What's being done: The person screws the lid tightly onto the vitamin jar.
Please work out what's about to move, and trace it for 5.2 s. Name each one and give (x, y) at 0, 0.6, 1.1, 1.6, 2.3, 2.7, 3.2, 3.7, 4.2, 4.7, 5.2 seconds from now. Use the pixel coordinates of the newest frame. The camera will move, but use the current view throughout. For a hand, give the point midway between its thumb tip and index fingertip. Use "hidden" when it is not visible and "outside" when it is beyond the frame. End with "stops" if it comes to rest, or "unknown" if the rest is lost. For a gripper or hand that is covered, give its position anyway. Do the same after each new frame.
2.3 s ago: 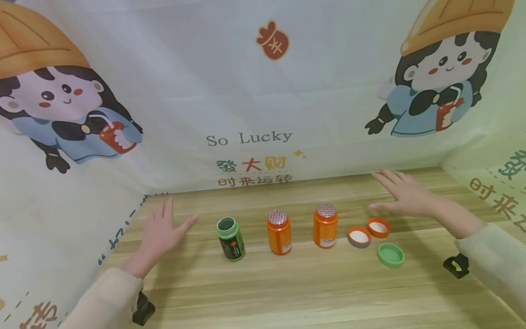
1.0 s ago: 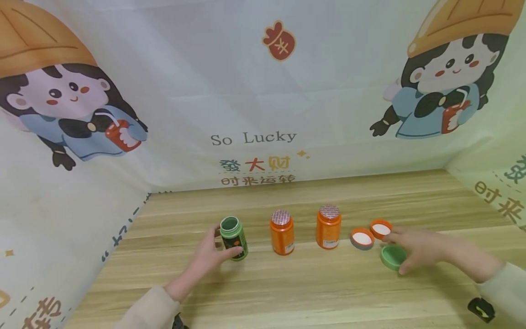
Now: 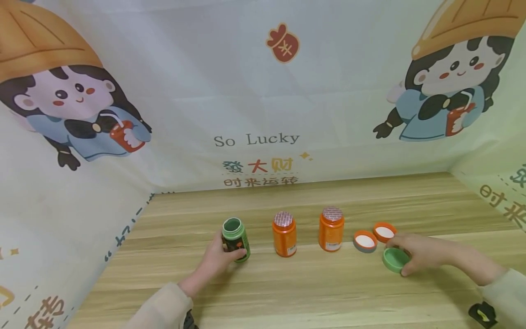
green vitamin jar with dark label: (236, 240) (239, 244) (257, 256) (278, 266) (286, 268) (286, 268) (286, 268) (286, 268) (286, 269) stops
green screw lid: (395, 260) (389, 242) (362, 229) (333, 234) (320, 239) (312, 244) (308, 246) (307, 248) (297, 242) (290, 250) (289, 252)
left hand: (234, 234) (237, 238) (256, 247) (275, 257) (283, 261) (282, 262) stops
right hand: (377, 256) (370, 238) (345, 224) (317, 228) (307, 235) (300, 239) (296, 239) (296, 240) (287, 236) (277, 245) (277, 247)

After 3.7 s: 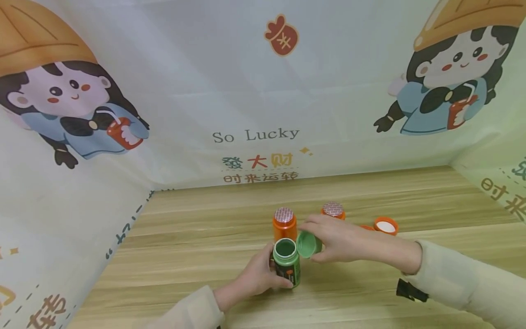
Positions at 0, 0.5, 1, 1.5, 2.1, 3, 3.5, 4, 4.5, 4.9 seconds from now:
green screw lid: (308, 244) (298, 239) (291, 247) (289, 249) stops
right hand: (296, 237) (287, 232) (278, 242) (277, 243) (275, 245) (275, 246) (274, 247) (274, 246) (279, 239) (275, 242)

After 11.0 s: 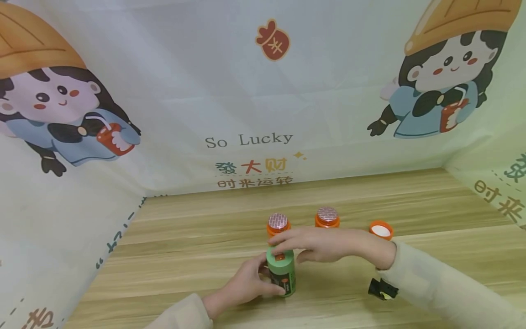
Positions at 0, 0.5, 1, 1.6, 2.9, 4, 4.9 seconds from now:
green vitamin jar with dark label: (283, 279) (283, 277) (282, 277) (282, 279) (282, 279) (279, 275) (240, 253)
green screw lid: (280, 258) (281, 257) (280, 257) (280, 256) (281, 257) (276, 254) (236, 234)
left hand: (278, 266) (278, 266) (278, 265) (278, 265) (278, 266) (273, 266) (238, 247)
right hand: (278, 252) (274, 249) (274, 253) (271, 252) (268, 252) (275, 246) (311, 226)

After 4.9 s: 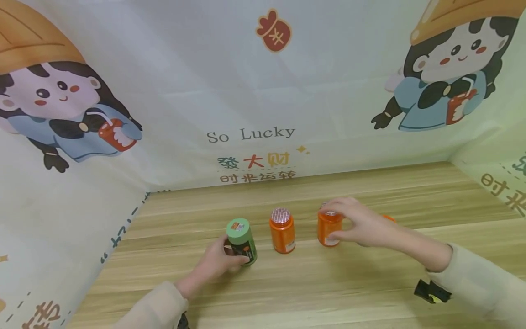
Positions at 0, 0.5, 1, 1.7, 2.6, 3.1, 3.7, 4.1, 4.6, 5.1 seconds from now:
green screw lid: (238, 229) (228, 226) stops
left hand: (241, 243) (232, 241) (223, 254) (261, 246) (267, 225) (272, 228) (275, 229) (276, 228) (277, 231) (279, 236)
right hand: (314, 221) (331, 216) (341, 220) (348, 233) (342, 234) (345, 235) (349, 234) stops

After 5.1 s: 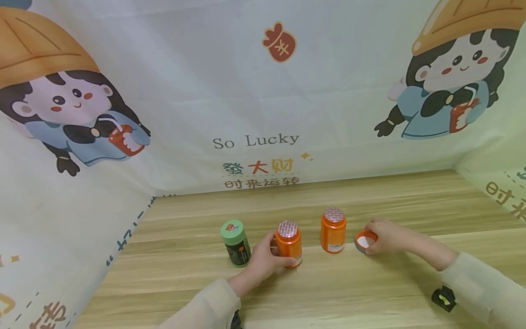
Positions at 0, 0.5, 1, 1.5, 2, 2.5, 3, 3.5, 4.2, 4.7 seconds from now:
orange vitamin jar with foil seal: (289, 244) (293, 256) (297, 262) (300, 264) stops
grey and orange screw lid: (366, 241) (367, 243) (362, 245) (341, 247) (326, 245) (321, 239) (309, 243) (304, 246) (300, 247) (300, 247)
left hand: (283, 241) (287, 251) (291, 256) (293, 261) stops
right hand: (353, 239) (354, 239) (349, 241) (329, 242) (314, 237) (305, 233) (294, 238) (291, 241) (287, 241) (286, 242)

